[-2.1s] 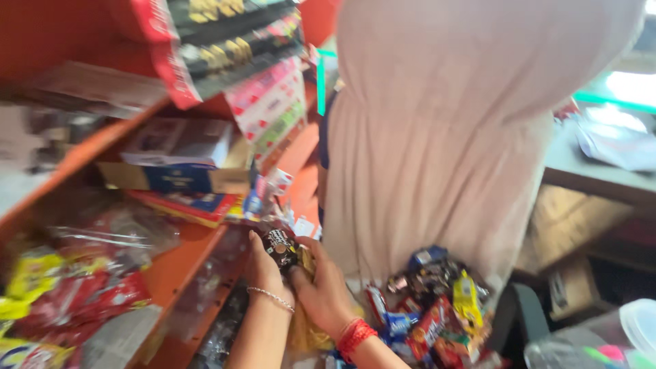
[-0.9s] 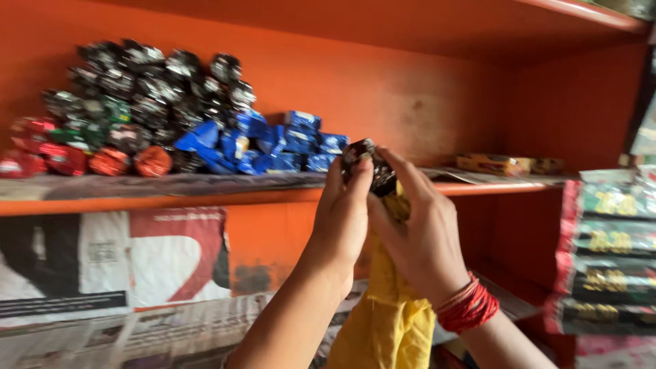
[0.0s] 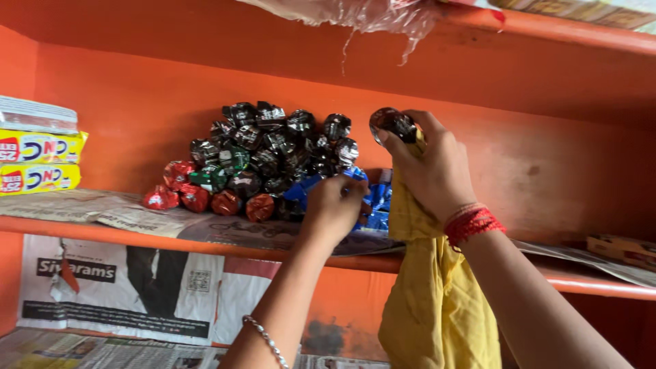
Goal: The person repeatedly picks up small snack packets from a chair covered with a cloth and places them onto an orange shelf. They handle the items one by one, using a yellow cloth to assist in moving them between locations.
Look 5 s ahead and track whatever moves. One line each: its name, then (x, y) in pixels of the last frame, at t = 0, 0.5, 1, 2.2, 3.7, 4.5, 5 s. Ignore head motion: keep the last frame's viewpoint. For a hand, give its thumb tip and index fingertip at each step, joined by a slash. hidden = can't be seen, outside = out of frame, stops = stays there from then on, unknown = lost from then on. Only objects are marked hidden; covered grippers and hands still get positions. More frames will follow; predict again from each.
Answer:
yellow cloth: (436, 287) (373, 271) (352, 253) (343, 256) (347, 258) (347, 273) (357, 294)
dark brown biscuit packet: (392, 125) (329, 102) (312, 90) (296, 95) (285, 93) (286, 94) (291, 93)
left hand: (363, 181)/(366, 188) (327, 171)/(327, 178) (317, 179)/(321, 180) (316, 181)/(317, 181) (318, 184)/(318, 183) (319, 184)/(318, 180) (314, 181)/(319, 182)
right hand: (381, 136)/(402, 117) (311, 109)/(341, 88) (290, 98)/(319, 80) (288, 106)/(298, 83) (296, 118)/(281, 97) (302, 126)/(283, 95) (313, 130)/(301, 106)

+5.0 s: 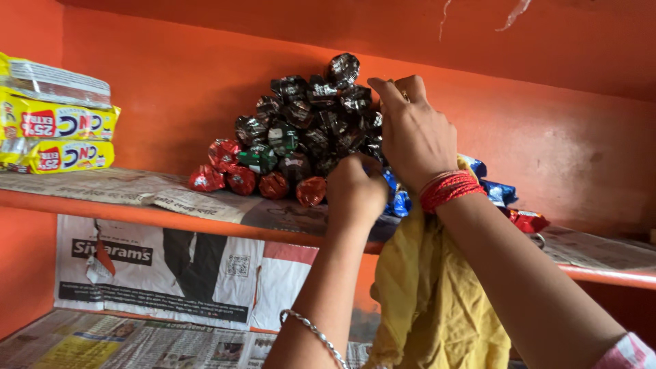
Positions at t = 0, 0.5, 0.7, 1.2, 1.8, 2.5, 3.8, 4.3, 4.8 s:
yellow cloth: (436, 292) (451, 321) (453, 324) outside outside outside outside outside outside
left hand: (375, 167)/(377, 168) (382, 165)/(381, 166) (388, 167)/(387, 168) (456, 215)/(460, 204) outside outside outside outside outside
right hand: (387, 109)/(374, 82) (411, 168)/(413, 142) (418, 204)/(427, 197) (477, 236)/(484, 218) outside outside outside outside outside

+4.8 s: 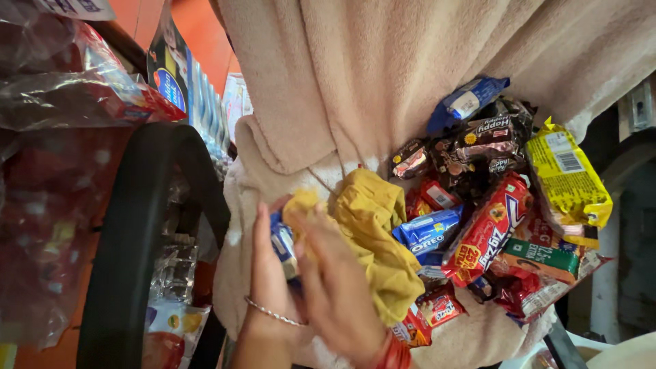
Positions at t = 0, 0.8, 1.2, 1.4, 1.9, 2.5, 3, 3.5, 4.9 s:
yellow cloth: (369, 236) (359, 239) (349, 314) outside hidden hidden hidden hidden hidden
blue biscuit packet: (284, 247) (287, 236) (248, 249) (189, 269) hidden hidden hidden hidden hidden
left hand: (258, 205)/(294, 197) (255, 209)/(301, 211) (195, 217)/(241, 213) (132, 222)/(194, 222) unknown
right hand: (299, 251)/(294, 215) (330, 238)/(320, 219) (284, 303)/(299, 248) outside/(227, 293) unknown

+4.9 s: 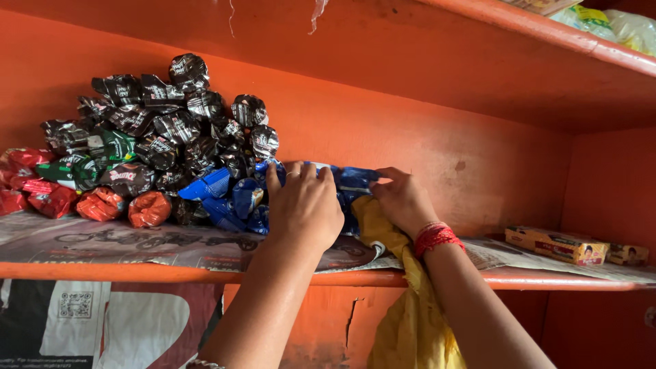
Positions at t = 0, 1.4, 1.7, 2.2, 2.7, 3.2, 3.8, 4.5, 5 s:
yellow cloth: (410, 307) (419, 325) (420, 328) (419, 317) (435, 361) outside outside outside outside
left hand: (328, 198)/(321, 170) (328, 208)/(322, 182) (328, 207)/(323, 181) (329, 201)/(327, 185) (389, 219)/(397, 199) (514, 312)/(529, 271) outside outside outside
right hand: (374, 188)/(377, 181) (385, 200)/(378, 197) (382, 197)/(387, 186) (372, 190)/(384, 172) (404, 221)/(409, 211) (530, 312)/(535, 304) outside outside outside

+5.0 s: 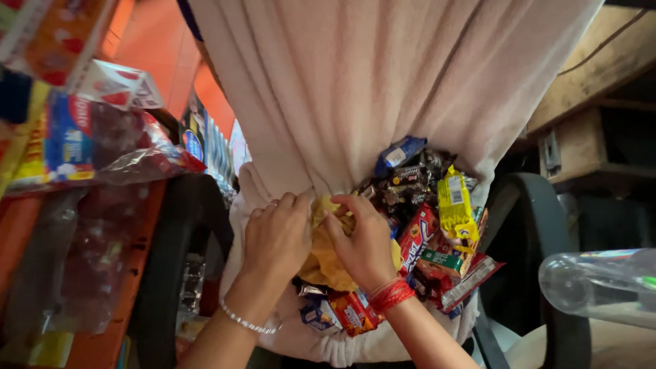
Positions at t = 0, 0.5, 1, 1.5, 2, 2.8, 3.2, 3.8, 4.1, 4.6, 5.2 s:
yellow cloth: (330, 251) (331, 236) (346, 237) (336, 256) (322, 286) outside outside outside outside hidden hidden
dark brown and copper biscuit packet: (366, 193) (360, 181) (354, 170) (315, 203) (303, 226) (91, 302) (48, 352) outside hidden hidden hidden
left hand: (304, 221)/(307, 199) (363, 169)/(358, 140) (353, 183)/(337, 170) (314, 211)/(326, 214) (305, 230)/(312, 237) (132, 282)/(185, 267) (102, 331)/(168, 305) (111, 350)/(172, 325) outside unknown
right hand: (329, 216)/(334, 200) (347, 208)/(356, 186) (371, 205)/(371, 194) (330, 202)/(325, 188) (325, 234)/(323, 219) outside/(80, 335) outside outside unknown

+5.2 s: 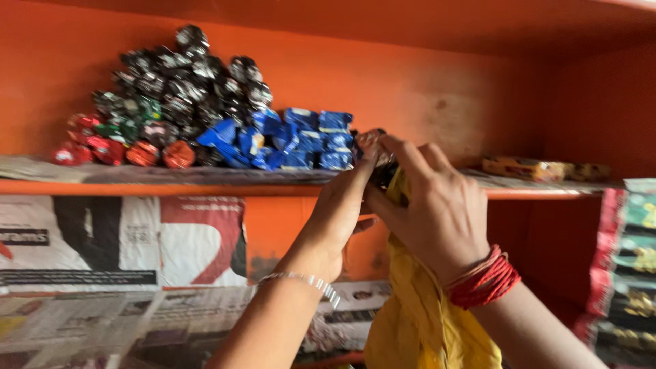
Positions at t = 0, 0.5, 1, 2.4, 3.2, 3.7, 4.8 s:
yellow cloth: (420, 307) (307, 225) (260, 197) (259, 202) (232, 220) (235, 238) (307, 301)
dark brown and copper biscuit packet: (375, 152) (268, 80) (209, 38) (224, 51) stops
left hand: (365, 155)/(381, 179) (219, 105)/(204, 101) (222, 138)/(195, 100) (218, 148)/(196, 114) (197, 141)/(194, 121) (209, 148)/(202, 134) (300, 216)/(296, 190)
right hand: (371, 191)/(385, 138) (257, 102)/(279, 64) (202, 55)/(223, 22) (236, 53)/(233, 42) (202, 97)/(196, 82) (213, 142)/(213, 128) (295, 200)/(291, 184)

